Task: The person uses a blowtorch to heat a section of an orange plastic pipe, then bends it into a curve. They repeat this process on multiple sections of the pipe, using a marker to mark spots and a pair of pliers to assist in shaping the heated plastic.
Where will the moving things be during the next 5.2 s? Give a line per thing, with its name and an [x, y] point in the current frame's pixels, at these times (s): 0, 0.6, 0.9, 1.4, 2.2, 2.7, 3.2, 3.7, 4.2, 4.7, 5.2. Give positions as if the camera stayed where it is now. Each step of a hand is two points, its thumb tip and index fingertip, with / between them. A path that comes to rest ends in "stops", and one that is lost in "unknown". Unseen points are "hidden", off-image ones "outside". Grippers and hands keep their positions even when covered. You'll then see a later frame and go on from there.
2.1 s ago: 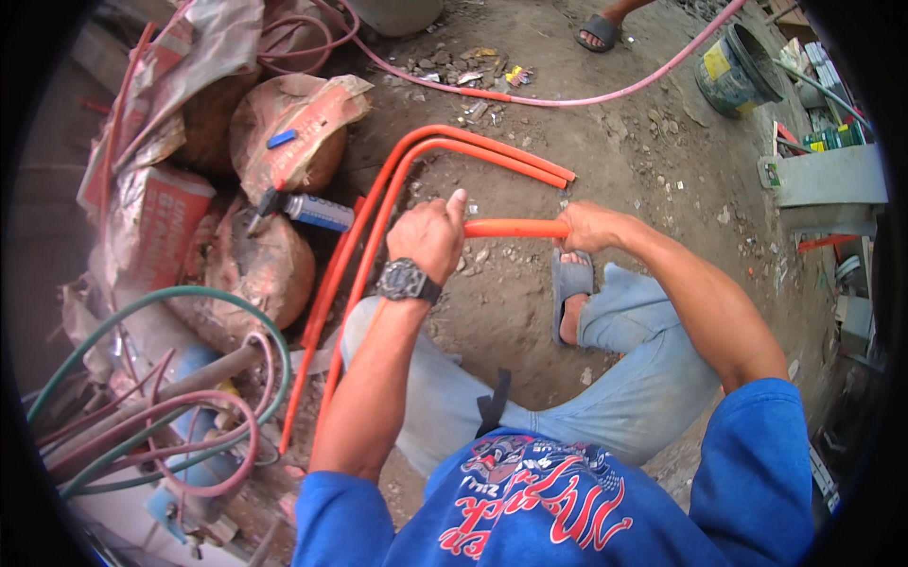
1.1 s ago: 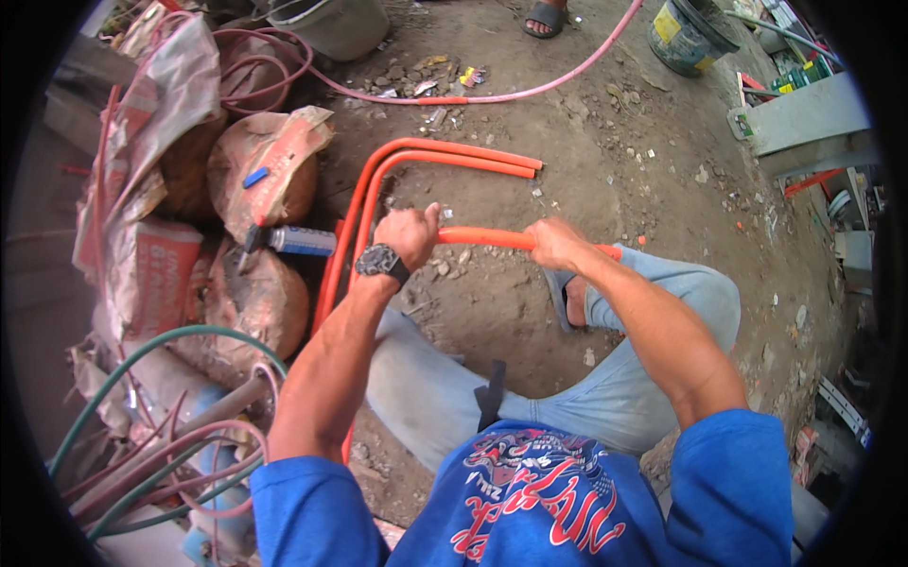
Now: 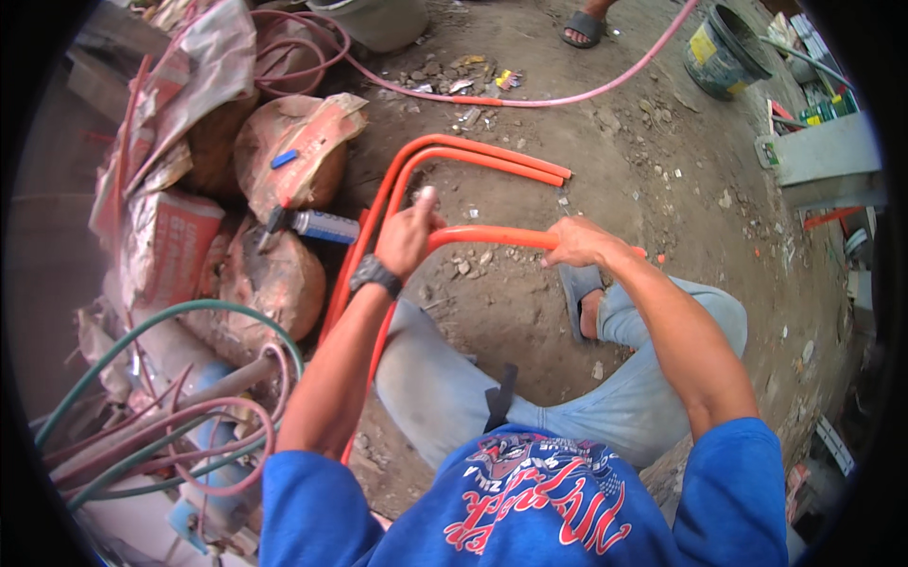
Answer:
bent orange plastic pipe: [448, 235] [419, 261] [418, 265] [445, 235] [463, 231] [467, 230] [480, 231] [482, 241] [490, 257] [452, 245] [452, 247]
left hand: [425, 193]/[435, 225] [394, 320]/[386, 314] [399, 309]/[399, 306] [443, 245]/[435, 253] [469, 241]/[451, 247] [458, 240]/[437, 249] [463, 241]/[441, 251] [471, 248]/[452, 259] [480, 265]/[470, 258] [440, 252]/[438, 256] [441, 254]/[437, 259]
right hand: [548, 266]/[554, 253] [534, 248]/[551, 243] [503, 222]/[525, 238] [491, 223]/[512, 238] [517, 259]/[536, 253] [503, 268]/[521, 266] [517, 279]/[531, 276] [527, 281]/[544, 280] [531, 297]/[553, 294] [497, 246]/[510, 259] [479, 247]/[487, 254]

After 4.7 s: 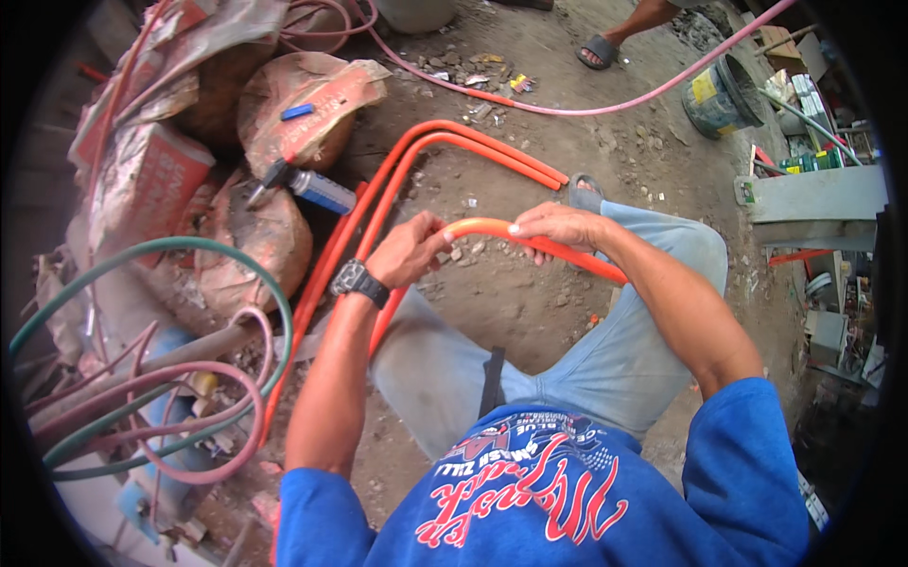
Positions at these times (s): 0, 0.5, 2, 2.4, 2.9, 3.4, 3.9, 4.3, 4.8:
bent orange plastic pipe: [463, 227] [459, 229] [468, 232] [486, 232] [430, 238] stops
left hand: [454, 230]/[447, 236] [451, 234]/[443, 239] [470, 237]/[458, 245] [487, 214]/[478, 235] [430, 172]/[424, 185] [332, 184]/[334, 187] [326, 185]/[328, 186] [342, 204]/[346, 205] [572, 328]/[601, 286]
right hand: [509, 232]/[517, 248] [490, 232]/[493, 240] [479, 243]/[482, 244] [516, 269]/[514, 257] [629, 283]/[620, 264] [668, 413]/[657, 412] [661, 433]/[646, 434] [672, 456]/[654, 457] [726, 386]/[709, 389]

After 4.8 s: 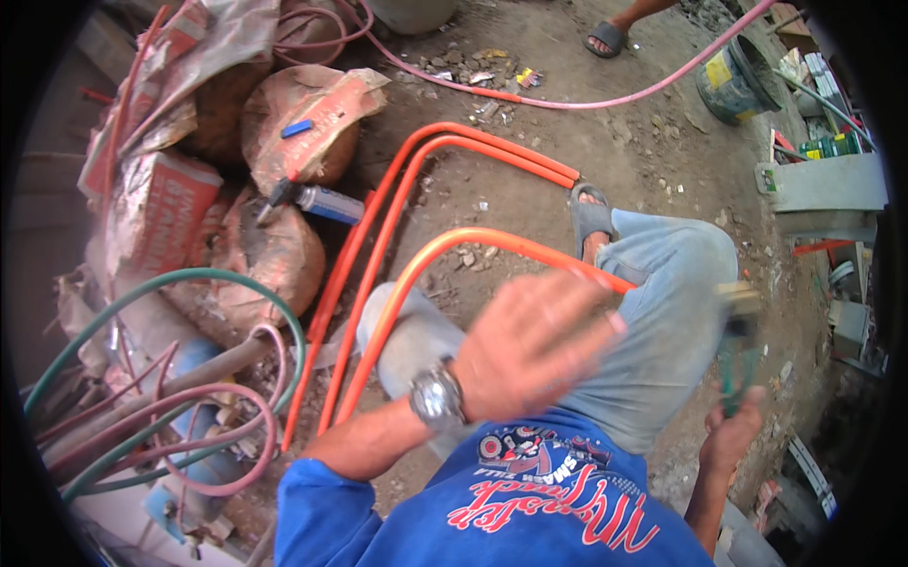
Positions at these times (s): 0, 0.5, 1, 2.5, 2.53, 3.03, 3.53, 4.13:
bent orange plastic pipe: [433, 248] [433, 248] [433, 248] [465, 235] stops
green-handled pliers: [735, 354] [522, 326] [511, 312] [484, 284] [485, 283] [481, 277] [479, 284] [479, 285]
left hand: [576, 352]/[604, 313] [521, 349]/[513, 331] [520, 362]/[506, 343] [453, 235]/[459, 237] [453, 235]/[459, 237] [456, 235]/[461, 236] [464, 245]/[466, 239] [460, 238]/[465, 236]
right hand: [741, 402]/[724, 401] [548, 335]/[551, 318] [491, 335]/[504, 347] [491, 327]/[486, 296] [491, 326]/[487, 295] [484, 327]/[475, 284] [480, 322]/[479, 300] [480, 324]/[473, 288]

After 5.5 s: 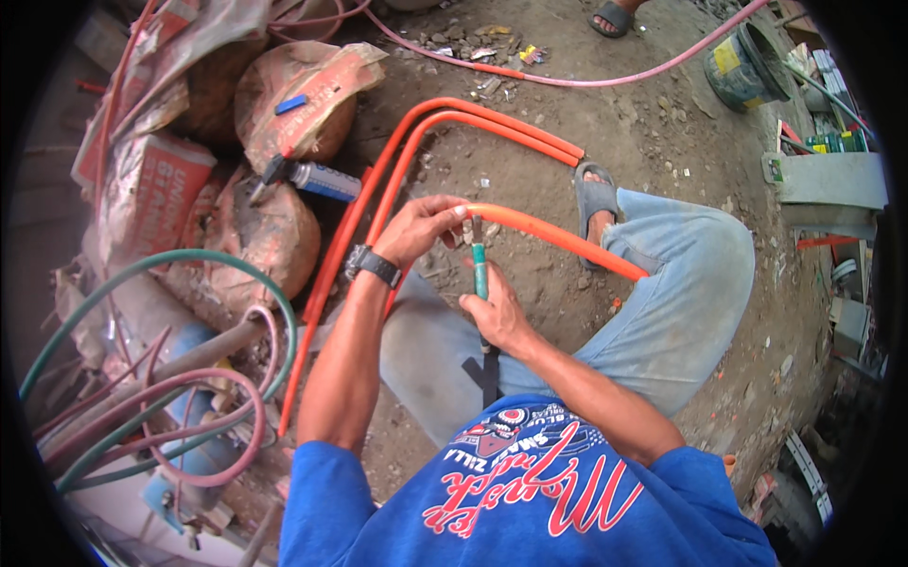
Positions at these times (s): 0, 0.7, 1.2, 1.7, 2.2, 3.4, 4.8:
bent orange plastic pipe: [475, 210] [445, 223] [430, 232] [439, 224] [441, 220] [438, 220] [485, 214]
left hand: [466, 208]/[471, 211] [442, 204]/[454, 217] [412, 255]/[419, 258] [431, 235]/[433, 238] [429, 237]/[429, 241] [424, 227]/[426, 235] [476, 204]/[474, 210]
right hand: [467, 298]/[470, 261] [467, 294]/[473, 282] [473, 295]/[477, 286] [470, 292]/[475, 282] [467, 289]/[470, 281] [462, 295]/[466, 278] [460, 298]/[461, 278]

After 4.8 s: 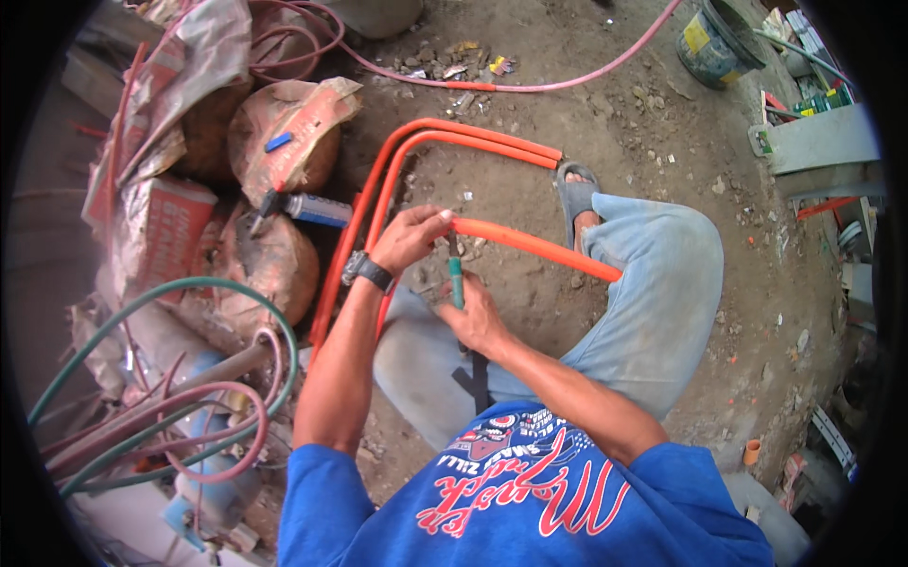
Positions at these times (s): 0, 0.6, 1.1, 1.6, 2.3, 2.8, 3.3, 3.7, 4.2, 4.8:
bent orange plastic pipe: [461, 225] [448, 223] [449, 226] [470, 230] [510, 246] [399, 264] [409, 280] [409, 282] [423, 258] [378, 230]
green-handled pliers: [455, 271] [464, 273] [466, 274] [462, 286] [552, 295] [520, 123] [429, 166] [428, 172] [422, 188] [422, 188]
left hand: [450, 217]/[451, 223] [464, 237]/[460, 222] [467, 244]/[463, 230] [464, 219]/[460, 233] [495, 250]/[494, 234] [482, 255]/[480, 216] [398, 324]/[382, 312] [396, 321]/[382, 308] [417, 272]/[413, 266] [372, 249]/[367, 266]
right hand: [446, 307]/[447, 288] [451, 309]/[454, 272] [454, 309]/[454, 273] [452, 323]/[452, 289] [537, 344]/[522, 321] [543, 154]/[548, 149] [447, 184]/[451, 171] [448, 189]/[448, 175] [448, 196]/[476, 237] [410, 209]/[440, 232]

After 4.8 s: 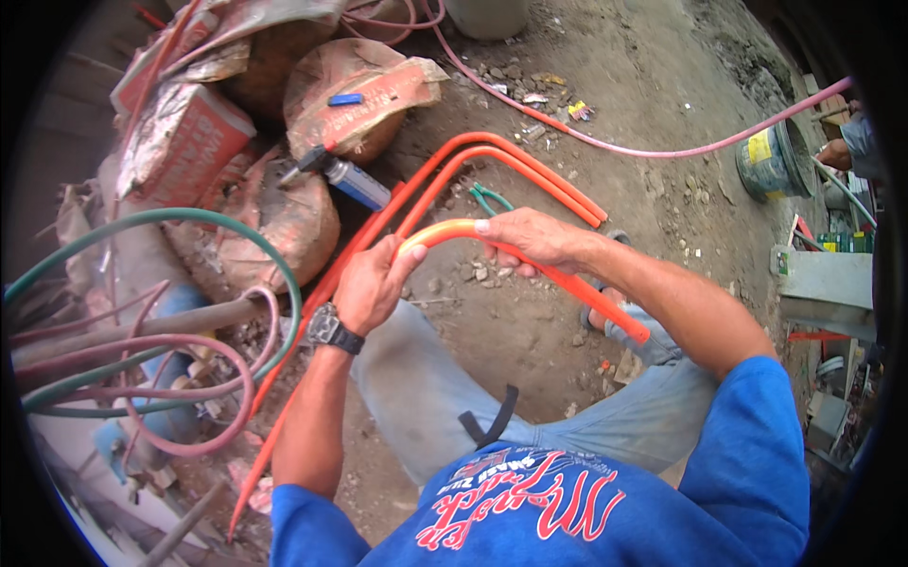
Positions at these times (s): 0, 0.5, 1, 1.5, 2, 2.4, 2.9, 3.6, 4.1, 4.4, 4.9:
bent orange plastic pipe: [433, 234] [414, 232] [429, 220] [428, 200] [417, 206] [408, 235] [401, 248] [359, 222] [381, 220] [384, 214] [396, 208]
left hand: [422, 251]/[405, 265] [413, 246]/[399, 254] [418, 232]/[409, 245] [404, 215]/[391, 228] [403, 218]/[395, 237] [383, 271]/[380, 287] [398, 275]/[382, 290] [362, 253]/[344, 250] [380, 246]/[365, 248] [380, 237]/[365, 240] [385, 226]/[382, 233]
right hand: [477, 226]/[494, 259] [464, 222]/[472, 237] [470, 221]/[488, 245] [498, 243]/[524, 250] [499, 238]/[519, 238] [475, 222]/[490, 231] [431, 210]/[443, 229] [440, 170]/[436, 180] [435, 175]/[433, 186] [422, 178]/[439, 190] [427, 198]/[436, 195]

